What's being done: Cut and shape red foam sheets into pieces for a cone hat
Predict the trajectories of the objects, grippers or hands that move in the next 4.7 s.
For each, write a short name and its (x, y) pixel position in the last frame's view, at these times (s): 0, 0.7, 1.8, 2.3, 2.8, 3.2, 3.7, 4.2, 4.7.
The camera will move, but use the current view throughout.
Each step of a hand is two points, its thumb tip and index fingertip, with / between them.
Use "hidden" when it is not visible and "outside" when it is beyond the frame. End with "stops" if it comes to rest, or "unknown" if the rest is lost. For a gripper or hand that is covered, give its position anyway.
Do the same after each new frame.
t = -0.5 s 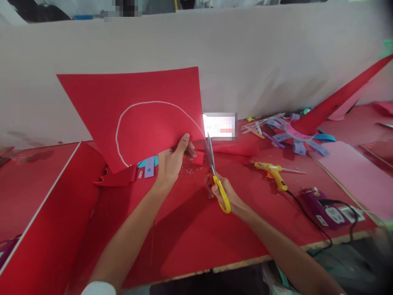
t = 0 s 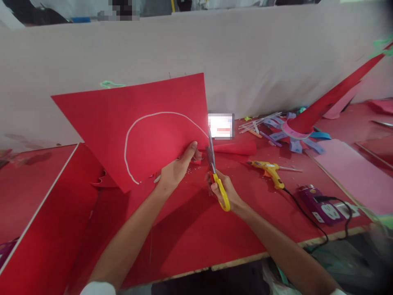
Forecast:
red foam sheet with white outline: (153, 127) (156, 132) (151, 128) (147, 125) (143, 121) (140, 121) (140, 120) (155, 122) (154, 125)
right hand: (211, 184)/(206, 183) (212, 185)/(209, 185) (212, 186)/(210, 189) (210, 187)/(212, 189) (210, 187)/(214, 190) (208, 188)/(214, 191) (208, 190)/(210, 190) (209, 190)/(205, 188) (211, 186)/(205, 185)

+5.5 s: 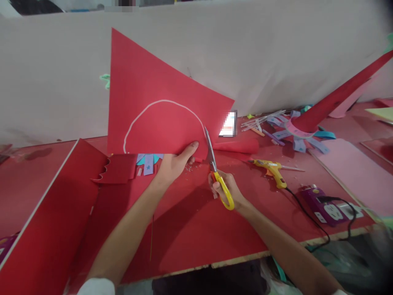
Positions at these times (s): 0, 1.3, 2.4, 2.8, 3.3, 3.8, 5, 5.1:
red foam sheet with white outline: (161, 120) (159, 122) (173, 125) (172, 122) (173, 121) (185, 123) (192, 124) (191, 124)
left hand: (200, 140)/(191, 156) (190, 137)/(181, 130) (195, 140)/(185, 131) (183, 135)/(178, 126) (189, 134)/(183, 131) (200, 139)/(191, 132) (193, 136)/(193, 141) (191, 135)/(191, 141)

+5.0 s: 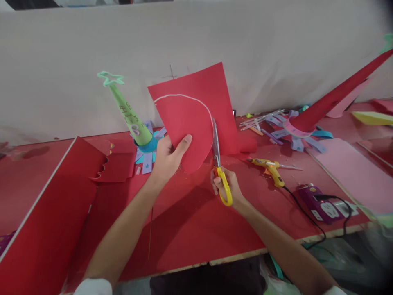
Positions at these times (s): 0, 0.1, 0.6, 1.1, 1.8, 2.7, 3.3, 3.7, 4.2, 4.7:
yellow-handled scissors: (219, 167) (219, 167) (218, 170) (217, 170) (227, 166) (226, 165) (221, 166) (219, 166) (216, 167) (217, 168)
red foam sheet with white outline: (190, 123) (190, 122) (190, 120) (198, 128) (209, 134) (208, 133) (199, 130) (195, 129) (187, 130) (189, 144)
left hand: (191, 134)/(192, 140) (190, 133)/(189, 140) (186, 132)/(186, 134) (192, 138)/(192, 132) (202, 144)/(200, 143) (200, 140)/(201, 138) (187, 131)/(183, 136) (183, 129)/(176, 140) (174, 129)/(165, 141) (178, 138)/(161, 148)
right hand: (215, 179)/(214, 182) (214, 179)/(214, 182) (210, 183)/(212, 185) (214, 185)/(206, 180) (225, 179)/(211, 178) (221, 178)/(215, 179) (216, 177)/(216, 181) (214, 178)/(214, 181) (215, 181)/(211, 181) (216, 182)/(209, 179)

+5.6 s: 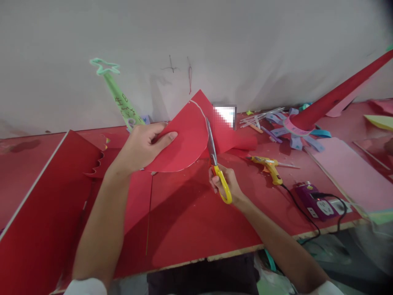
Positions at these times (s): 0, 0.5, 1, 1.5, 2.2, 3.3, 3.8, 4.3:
yellow-handled scissors: (216, 166) (215, 166) (215, 164) (215, 166) (212, 167) (211, 168) (212, 169) (209, 172)
red foam sheet with white outline: (185, 140) (185, 141) (185, 150) (183, 155) (177, 156) (175, 162) (171, 163) hidden
left hand: (174, 133)/(155, 144) (174, 133)/(155, 144) (178, 140)/(156, 147) (178, 146)/(159, 152) (174, 145)/(155, 152) (175, 152)/(155, 157) (172, 152)/(154, 159) unknown
right hand: (213, 177)/(212, 180) (209, 177)/(211, 181) (215, 177)/(210, 178) (212, 177)/(208, 175) (205, 176)/(208, 178) (206, 179)/(206, 178) (206, 179)/(212, 179) (207, 186)/(205, 182)

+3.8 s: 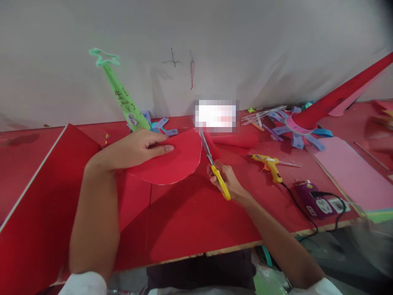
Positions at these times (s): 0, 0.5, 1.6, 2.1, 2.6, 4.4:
yellow-handled scissors: (213, 166) (210, 169) (211, 166) (208, 168) (217, 165) (235, 165)
red foam sheet with white outline: (172, 159) hidden (168, 162) (160, 164) (187, 167) (201, 168)
right hand: (206, 175)/(212, 176) (207, 182)/(206, 178) (203, 176)/(211, 177) (199, 179)/(212, 180) (210, 179)/(213, 176) (212, 168)/(225, 179)

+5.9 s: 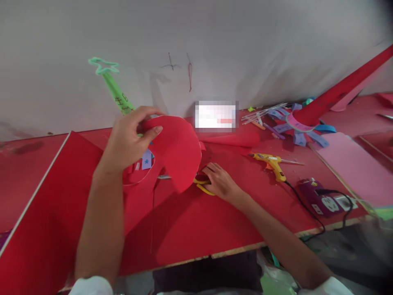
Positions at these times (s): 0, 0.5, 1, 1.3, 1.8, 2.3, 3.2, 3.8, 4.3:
yellow-handled scissors: (192, 179) (201, 183) stops
red foam sheet with white outline: (176, 148) (196, 150) (208, 153) (203, 154) (206, 154) (200, 151) (197, 165) (209, 165) (201, 139)
left hand: (162, 127)/(163, 116) (180, 135)/(183, 125) (204, 149)/(198, 144) (197, 137)/(184, 144) (188, 144)/(182, 150) (189, 144)/(186, 145) (183, 134)/(183, 132) (208, 168)/(213, 146) (203, 145)/(200, 132)
right hand: (200, 181)/(200, 176) (219, 160)/(208, 158) (221, 156)/(220, 159) (228, 154)/(221, 156) (222, 154)/(220, 154) (217, 157)/(216, 158) (219, 160)/(215, 157) (222, 156)/(221, 158) (217, 160)/(214, 148)

